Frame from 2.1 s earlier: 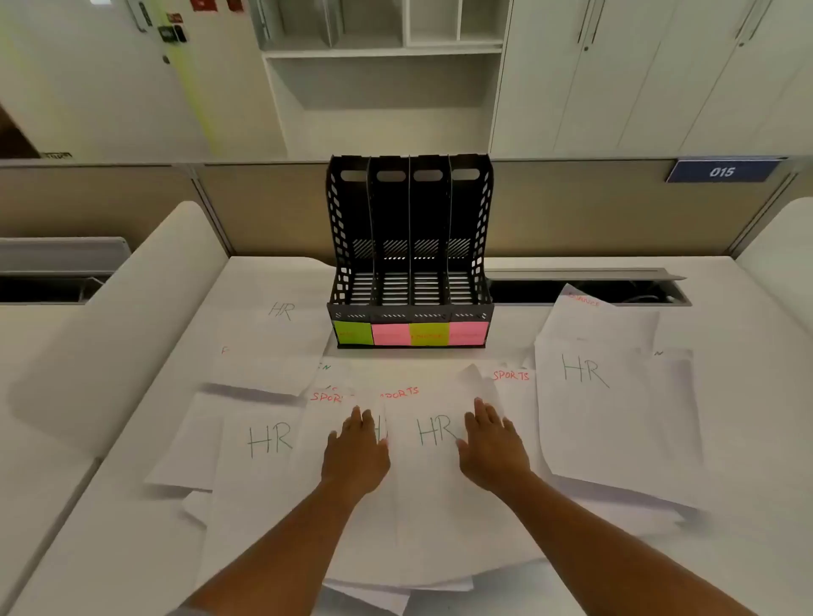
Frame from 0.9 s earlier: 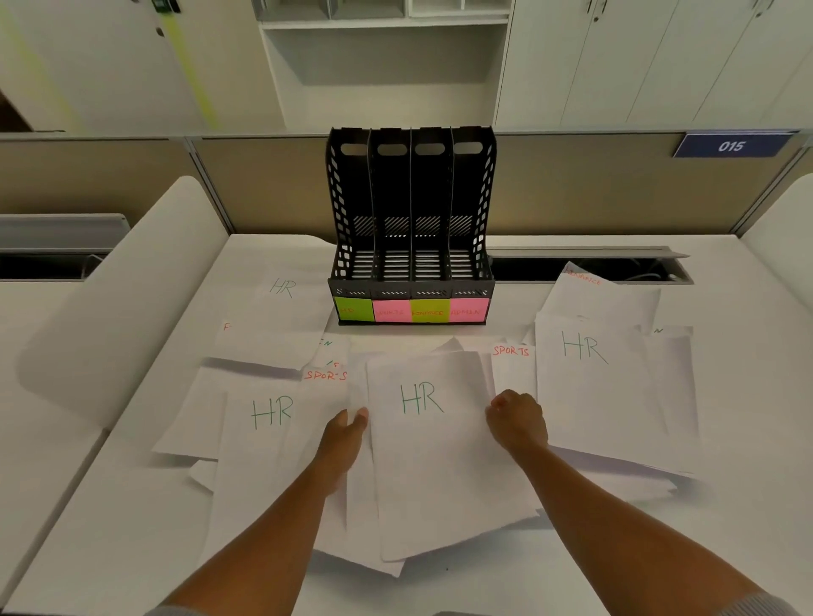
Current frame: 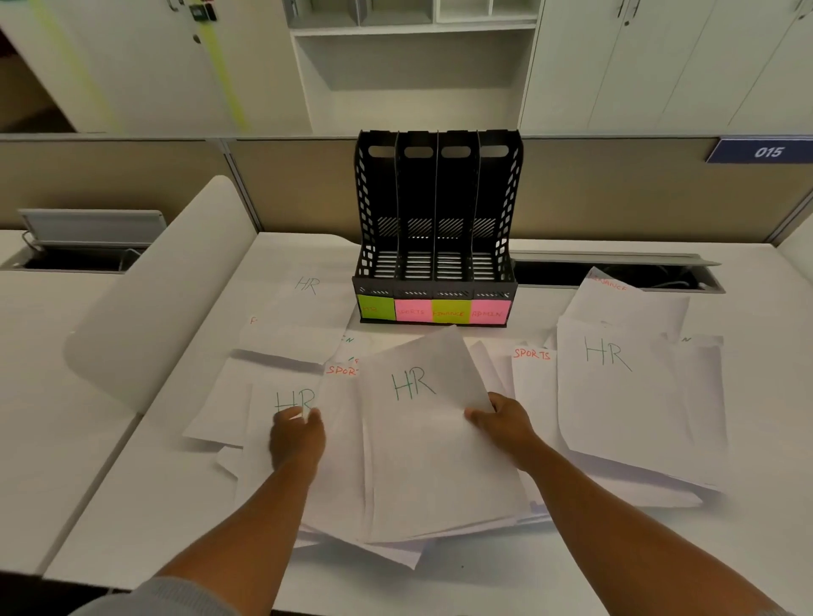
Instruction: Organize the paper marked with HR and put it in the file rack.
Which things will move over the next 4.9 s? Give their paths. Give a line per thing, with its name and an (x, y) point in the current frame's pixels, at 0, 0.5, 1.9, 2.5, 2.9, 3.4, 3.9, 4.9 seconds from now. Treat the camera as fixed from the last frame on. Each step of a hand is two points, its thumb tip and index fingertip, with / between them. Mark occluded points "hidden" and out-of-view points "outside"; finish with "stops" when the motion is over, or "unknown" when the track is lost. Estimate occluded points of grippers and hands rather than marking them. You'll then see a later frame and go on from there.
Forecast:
stack of HR papers: (434, 438) (419, 436) (404, 438) (411, 422) (415, 414) (411, 422) (429, 375) (437, 322)
white sheet marked HR: (277, 451) (278, 443) (395, 433) (406, 414) (411, 409) hidden hidden hidden
white sheet marked HR: (305, 314) (305, 314) (305, 314) (308, 312) (316, 332) (400, 370) (425, 351) hidden
left hand: (314, 410)/(303, 413) (274, 441)/(239, 453) (347, 389)/(337, 395) (320, 354)/(325, 368) (356, 366)/(353, 372) (431, 451)/(426, 462) (359, 356)/(363, 374) (427, 314)/(403, 296)
right hand: (468, 408)/(471, 405) (455, 405)/(459, 401) (435, 385)/(444, 400) (445, 400)/(454, 396) (451, 391)/(455, 387) (429, 377)/(450, 380) (472, 368)/(477, 355) (468, 312)/(486, 297)

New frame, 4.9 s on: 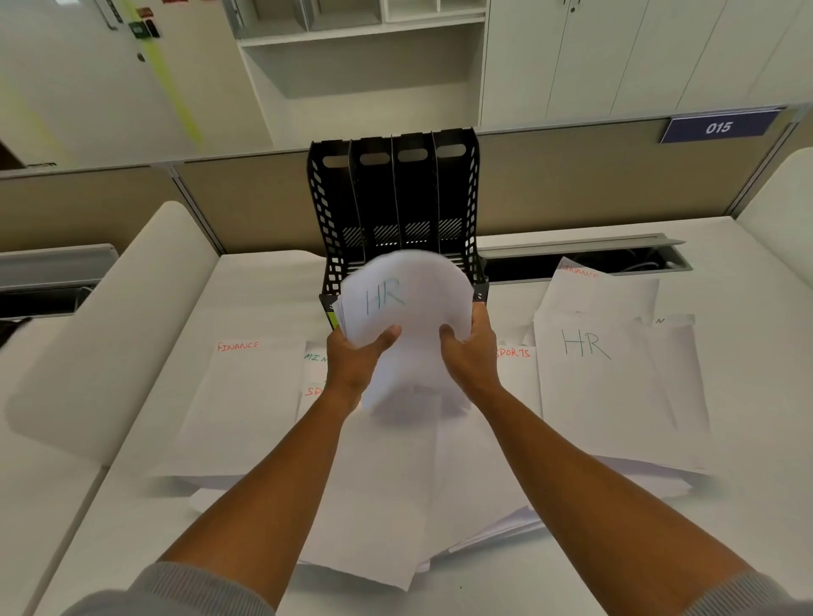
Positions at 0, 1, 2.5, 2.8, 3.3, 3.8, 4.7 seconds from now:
stack of HR papers: (406, 337) (441, 364) (446, 419) (449, 410) (434, 393) (421, 348) (416, 329)
white sheet marked HR: (607, 387) (612, 388) (465, 383) (456, 386) (435, 387) hidden hidden
left hand: (396, 329)/(371, 312) (414, 340)/(404, 340) (410, 368)/(415, 385) (416, 380)/(412, 380) (386, 377)/(381, 371) (393, 342)/(383, 340) (396, 312)/(374, 300)
right hand: (439, 322)/(455, 304) (529, 415)/(543, 399) (421, 434)/(423, 422) (412, 432)/(418, 427) (481, 367)/(510, 363) (459, 343)/(468, 339) (442, 323)/(455, 308)

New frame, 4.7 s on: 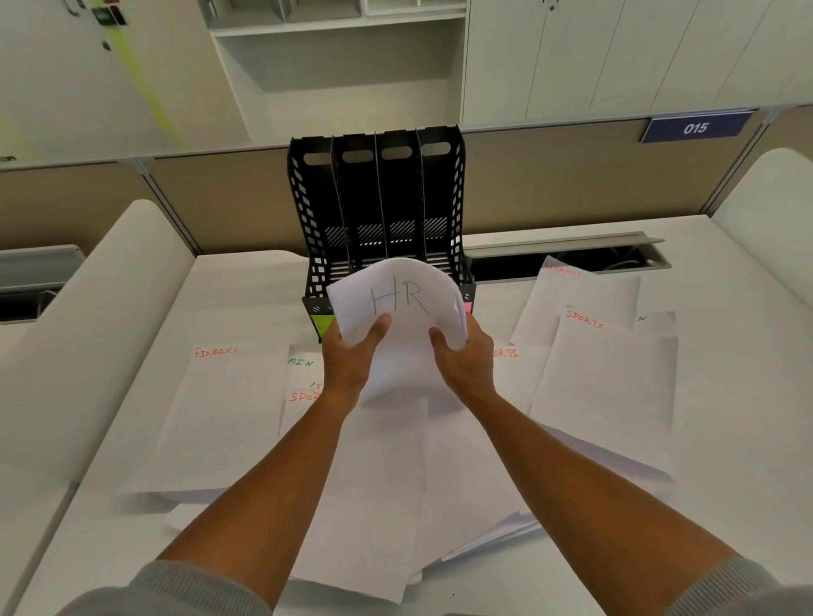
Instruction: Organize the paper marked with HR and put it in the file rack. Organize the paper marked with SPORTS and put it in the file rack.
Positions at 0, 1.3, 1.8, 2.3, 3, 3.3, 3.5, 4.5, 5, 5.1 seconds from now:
stack of HR papers: (404, 333) (363, 256) (329, 209) (324, 203) (311, 241) stops
left hand: (384, 315)/(360, 303) (322, 312)/(303, 310) (351, 368)/(348, 362) (363, 376)/(359, 369) (336, 356)/(336, 356) (288, 379)/(276, 369) (289, 409)/(253, 399) (300, 414)/(282, 407) (284, 414)/(298, 407) (277, 404)/(299, 400)
right hand: (431, 326)/(444, 310) (400, 265)/(397, 274) (347, 213)/(348, 215) (330, 218)/(330, 216) (329, 272)/(334, 279) (348, 297)/(345, 294) (354, 329)/(351, 328) (417, 407)/(429, 386) (394, 402)/(395, 399) (401, 397)/(402, 396)

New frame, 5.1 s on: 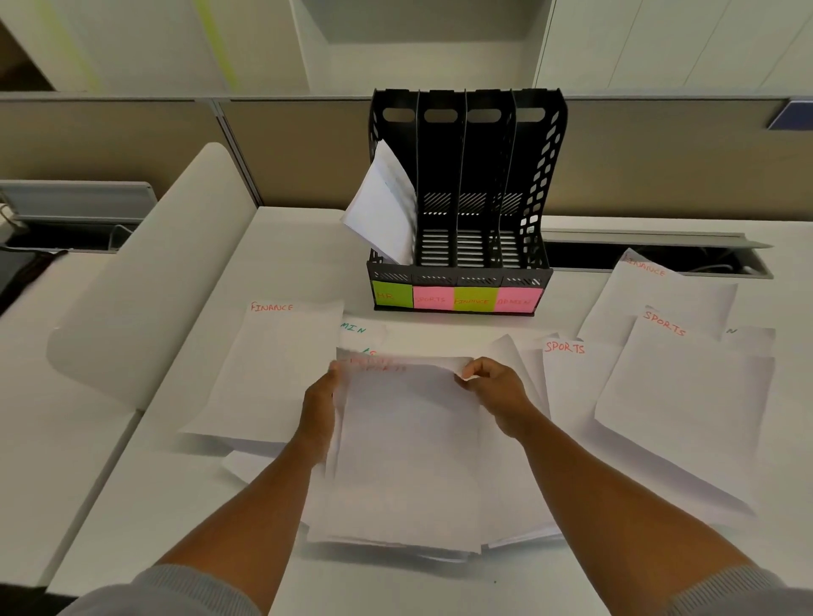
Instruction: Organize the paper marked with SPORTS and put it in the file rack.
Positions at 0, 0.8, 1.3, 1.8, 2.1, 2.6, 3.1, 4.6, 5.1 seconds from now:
stack of SPORTS papers: (404, 451) (422, 440) (352, 432) (364, 426) (392, 432) (424, 427) (396, 402) (475, 426) (502, 420)
white sheet marked SPORTS: (511, 467) (511, 467) (480, 441) (491, 387) (487, 370) (427, 419) hidden hidden hidden
white sheet marked SPORTS: (579, 406) (579, 406) (579, 406) (579, 406) (579, 406) (579, 406) (591, 403) (497, 413) (520, 415)
left hand: (336, 366)/(355, 366) (394, 395)/(389, 388) (305, 387)/(302, 390) (344, 384)/(324, 398) (367, 379)/(347, 390) (385, 370)/(377, 382) (358, 353)/(357, 356) (449, 375)/(439, 365) (462, 363)/(452, 363)
right hand: (459, 378)/(462, 377) (491, 380)/(490, 378) (524, 398)/(536, 378) (552, 350)/(549, 344) (525, 353)/(522, 346) (482, 372)/(488, 377) (545, 408)/(570, 398) (471, 371)/(476, 377) (585, 413)/(611, 384)

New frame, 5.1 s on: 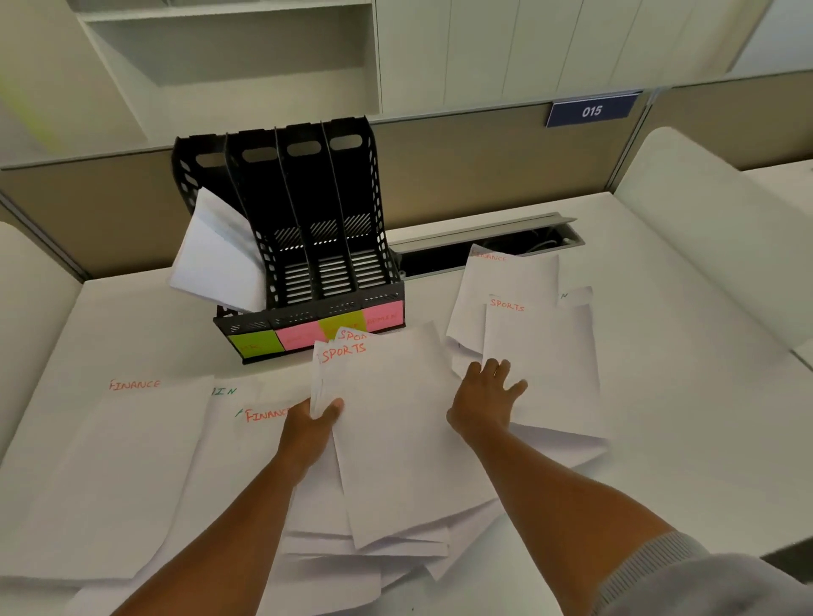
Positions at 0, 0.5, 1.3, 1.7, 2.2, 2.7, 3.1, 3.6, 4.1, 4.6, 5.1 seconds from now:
stack of SPORTS papers: (391, 438) (394, 442) (391, 453) (379, 423) (352, 404) (324, 315) (322, 339) (323, 343) (316, 339) (321, 389) (316, 376)
white sheet marked SPORTS: (544, 366) (529, 365) (411, 427) (384, 409) (351, 397) hidden hidden hidden hidden hidden hidden
left hand: (337, 396)/(331, 398) (335, 393)/(329, 405) (350, 412)/(339, 412) (324, 413)/(314, 411) (306, 392)/(301, 390) (309, 315)/(290, 311) (303, 333)/(261, 316) (290, 331)/(267, 322) (269, 321)/(252, 313) (219, 299)/(233, 311) (220, 303)/(238, 303)
right hand: (462, 406)/(478, 372) (472, 389)/(473, 375) (350, 418)/(361, 434) (431, 365)/(461, 360) (386, 378)/(392, 366) (338, 329)/(354, 282) (352, 333)/(358, 309) (362, 340)/(366, 320) (357, 339)/(364, 316) (354, 352)/(361, 333) (351, 338)/(358, 320)

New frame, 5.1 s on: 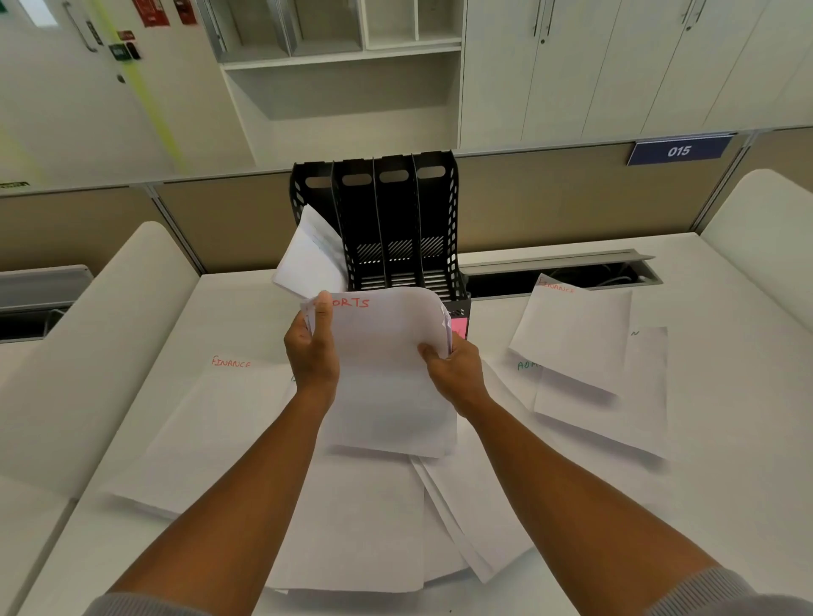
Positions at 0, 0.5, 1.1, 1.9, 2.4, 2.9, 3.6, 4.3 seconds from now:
stack of SPORTS papers: (386, 371) (387, 371) (383, 376) (371, 323) (385, 356) (352, 330) (352, 228) (343, 237)
left hand: (320, 296)/(331, 300) (331, 300)/(343, 311) (343, 351)/(340, 355) (356, 331)/(343, 317) (361, 372)/(347, 359) (325, 332)/(309, 324) (361, 399)/(350, 385) (351, 395)/(343, 386)
right hand: (420, 342)/(427, 328) (424, 335)/(426, 327) (449, 342)/(435, 352) (408, 342)/(413, 332) (416, 365)/(420, 348) (399, 335)/(394, 340) (383, 254)/(385, 253) (362, 274)/(363, 273)

